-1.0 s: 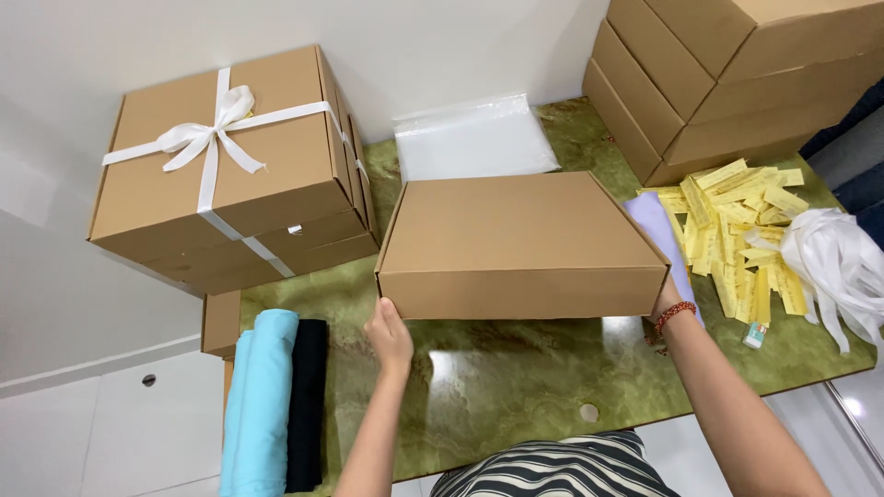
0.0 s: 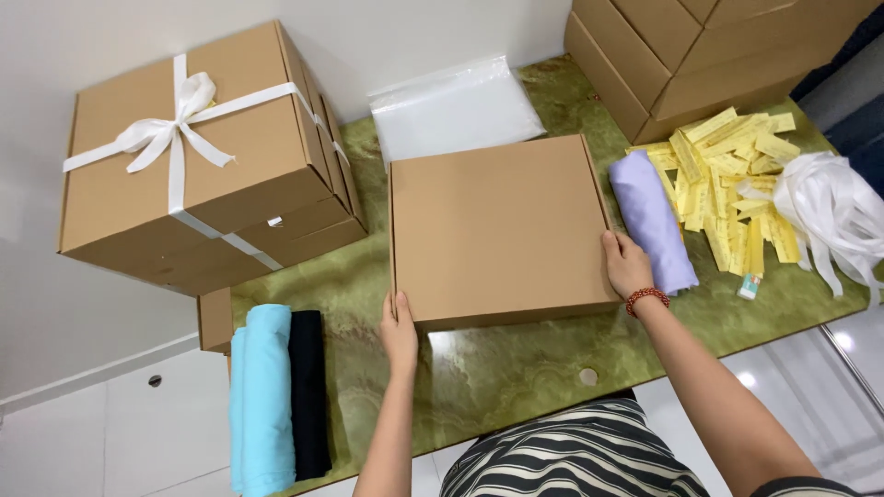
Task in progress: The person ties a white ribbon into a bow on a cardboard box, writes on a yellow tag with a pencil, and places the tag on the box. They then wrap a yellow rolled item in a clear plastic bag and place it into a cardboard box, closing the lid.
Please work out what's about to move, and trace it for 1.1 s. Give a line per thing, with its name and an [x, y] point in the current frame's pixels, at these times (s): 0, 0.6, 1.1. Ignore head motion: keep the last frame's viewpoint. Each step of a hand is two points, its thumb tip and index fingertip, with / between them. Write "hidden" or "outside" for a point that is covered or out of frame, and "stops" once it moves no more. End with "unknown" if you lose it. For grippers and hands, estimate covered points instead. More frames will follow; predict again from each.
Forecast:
plain flat cardboard box: [500, 231] [506, 236] [553, 242]
left hand: [401, 291]/[394, 290] [398, 308]/[393, 302] [627, 262]/[626, 241]
right hand: [605, 229]/[604, 232] [625, 278]/[620, 276] [733, 276]/[711, 268]

